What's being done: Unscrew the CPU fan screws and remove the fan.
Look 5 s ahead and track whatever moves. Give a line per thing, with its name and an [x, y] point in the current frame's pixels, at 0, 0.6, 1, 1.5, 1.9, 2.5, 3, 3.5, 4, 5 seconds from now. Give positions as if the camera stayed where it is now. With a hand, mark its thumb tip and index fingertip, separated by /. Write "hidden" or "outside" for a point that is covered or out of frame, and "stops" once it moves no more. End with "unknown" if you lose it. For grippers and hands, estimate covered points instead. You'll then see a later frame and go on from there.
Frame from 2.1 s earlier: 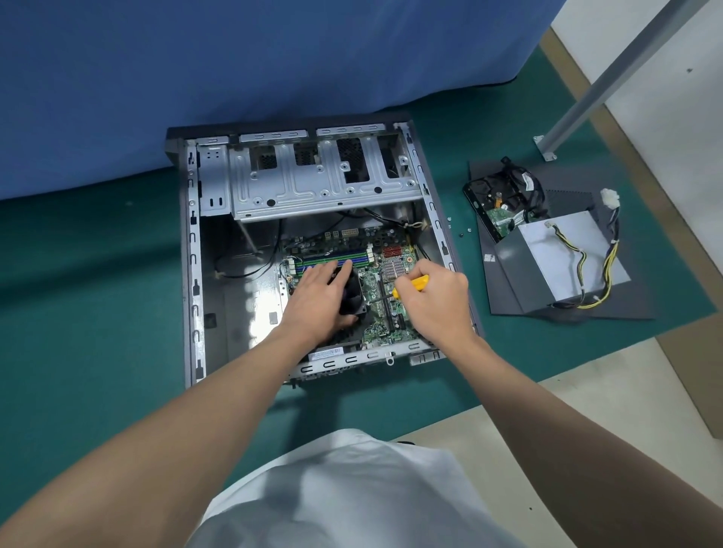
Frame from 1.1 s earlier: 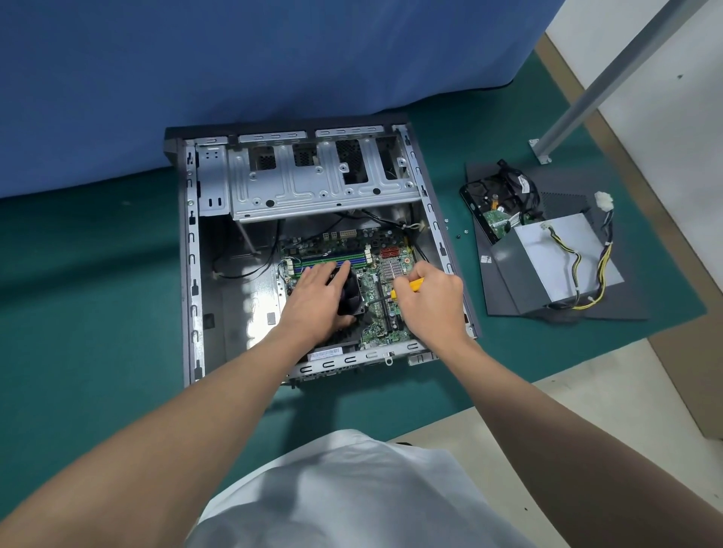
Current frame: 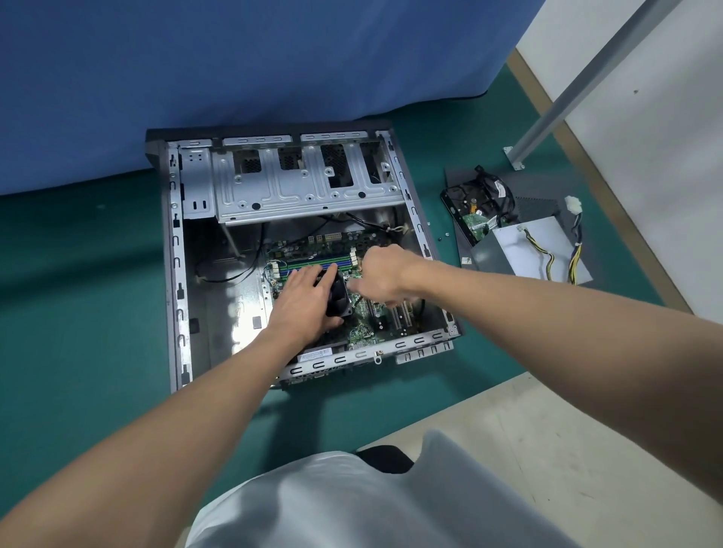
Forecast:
yellow-handled screwdriver: [363, 293] [362, 293] [361, 293] [346, 273] [360, 285] [364, 288] [354, 291] [363, 292] stops
right hand: [354, 280]/[377, 289] [359, 289]/[366, 291] [364, 284]/[366, 291] [341, 277]/[356, 285] [366, 276]/[376, 280] [364, 278]/[359, 284] [346, 280]/[366, 278] [363, 284]/[362, 284] [373, 283]/[369, 291] [370, 285]/[384, 288]

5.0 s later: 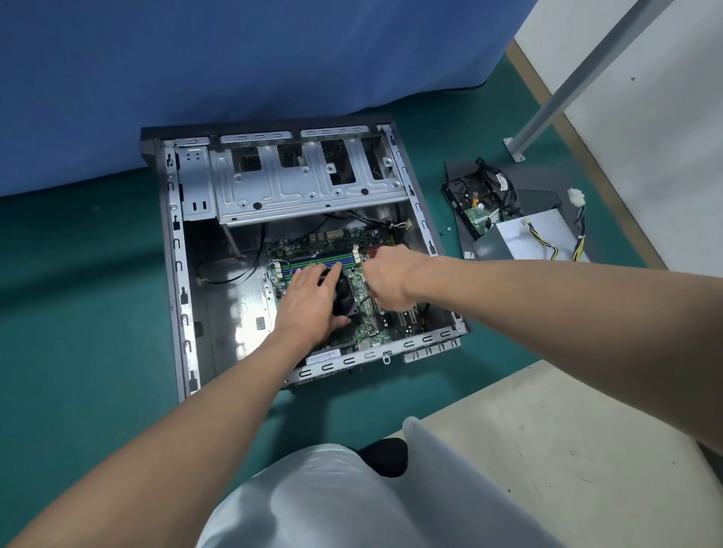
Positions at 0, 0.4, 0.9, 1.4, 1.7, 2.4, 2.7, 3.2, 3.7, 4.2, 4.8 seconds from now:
right hand: [376, 285]/[391, 287] [345, 277]/[374, 286] [351, 295]/[351, 293] [373, 281]/[373, 288] [360, 294]/[361, 292] [357, 286]/[352, 284] [338, 277]/[373, 284] [371, 285]/[377, 287] [376, 269]/[377, 283] [368, 288]/[380, 288] [363, 283]/[363, 283]

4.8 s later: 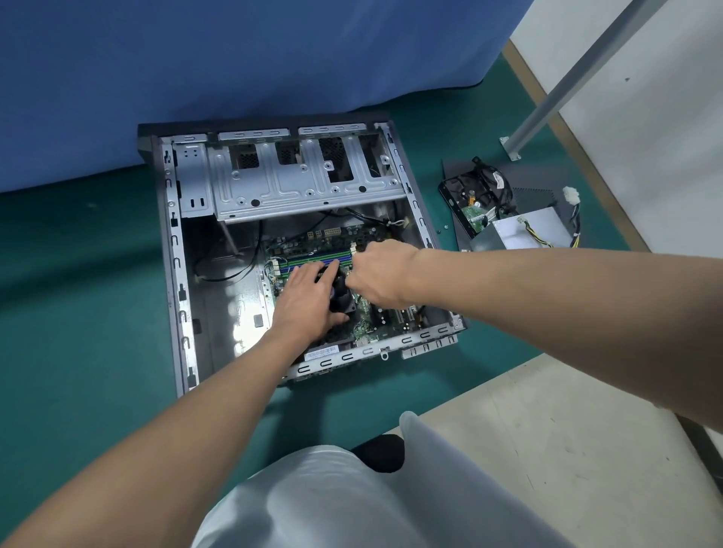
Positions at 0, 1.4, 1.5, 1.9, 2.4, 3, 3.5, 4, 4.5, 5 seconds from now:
left hand: [349, 314]/[333, 255] [348, 313]/[332, 254] [348, 314]/[332, 255] [346, 315]/[331, 255] [344, 317]/[331, 262] [342, 320]/[329, 274] [351, 316]/[328, 271] [348, 316]/[327, 270] [346, 317]/[327, 282] [346, 317]/[329, 279]
right hand: [361, 279]/[361, 280] [367, 280]/[374, 284] [356, 288]/[358, 288] [361, 266]/[373, 284] [350, 288]/[361, 284] [358, 279]/[345, 272] [367, 274]/[367, 276] [346, 263]/[372, 277] [363, 273]/[363, 278] [358, 280]/[351, 278]

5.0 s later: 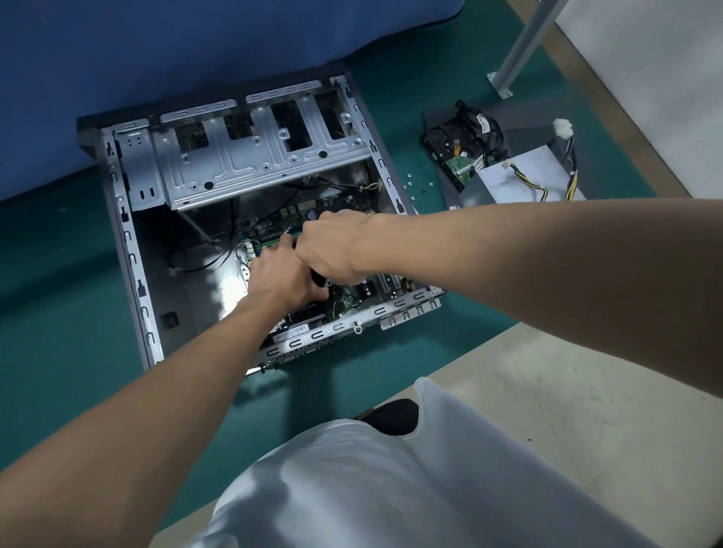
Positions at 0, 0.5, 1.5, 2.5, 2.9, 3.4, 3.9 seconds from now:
yellow-handled screwdriver: hidden hidden hidden hidden hidden [314, 195] [258, 224]
left hand: [325, 292]/[304, 256] [326, 292]/[302, 246] [327, 292]/[303, 243] [326, 292]/[303, 243] [324, 291]/[303, 242] [299, 294]/[313, 250] [316, 303]/[333, 264]
right hand: [322, 253]/[316, 252] [318, 240]/[339, 252] [336, 255]/[331, 250] [317, 270]/[322, 262] [326, 263]/[321, 259] [302, 208]/[314, 202] [245, 234]/[252, 232]

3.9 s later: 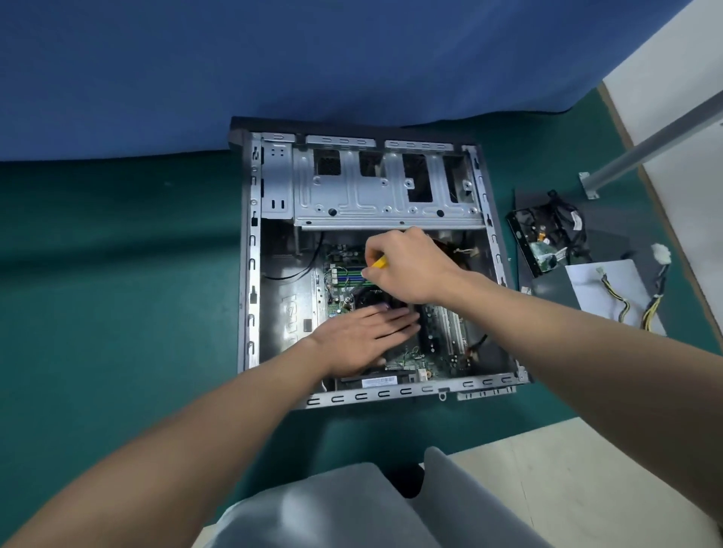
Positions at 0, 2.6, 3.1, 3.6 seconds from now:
right hand: [360, 270]/[372, 272] [346, 276]/[343, 273] [357, 284]/[364, 286] [342, 263]/[356, 277]

